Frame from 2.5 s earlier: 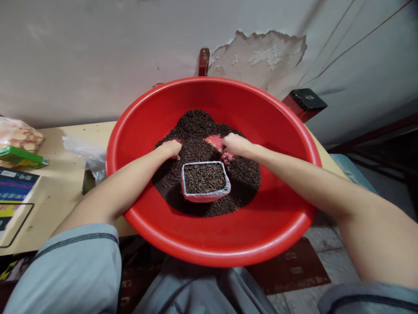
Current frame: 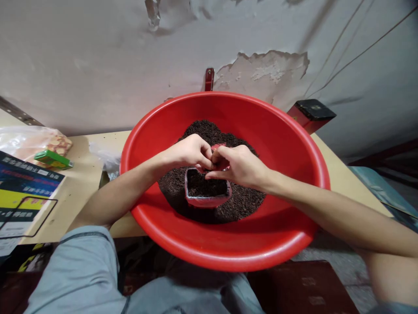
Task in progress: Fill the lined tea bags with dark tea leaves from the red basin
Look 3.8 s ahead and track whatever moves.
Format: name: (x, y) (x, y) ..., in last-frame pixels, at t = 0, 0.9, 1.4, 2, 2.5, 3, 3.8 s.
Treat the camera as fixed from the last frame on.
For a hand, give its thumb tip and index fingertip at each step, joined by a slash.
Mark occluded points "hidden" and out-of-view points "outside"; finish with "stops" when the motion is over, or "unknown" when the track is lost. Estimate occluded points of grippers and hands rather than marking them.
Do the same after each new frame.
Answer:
left hand: (212, 170)/(210, 168) (204, 175)/(208, 173) (204, 175)/(208, 176) (206, 181)/(204, 164) (201, 185)/(199, 163) (199, 184)/(199, 162) (182, 173)/(183, 171)
right hand: (205, 178)/(215, 166) (215, 175)/(216, 180) (217, 174)/(215, 180) (212, 182)/(216, 168) (208, 181)/(214, 167) (226, 191)/(213, 170) unknown

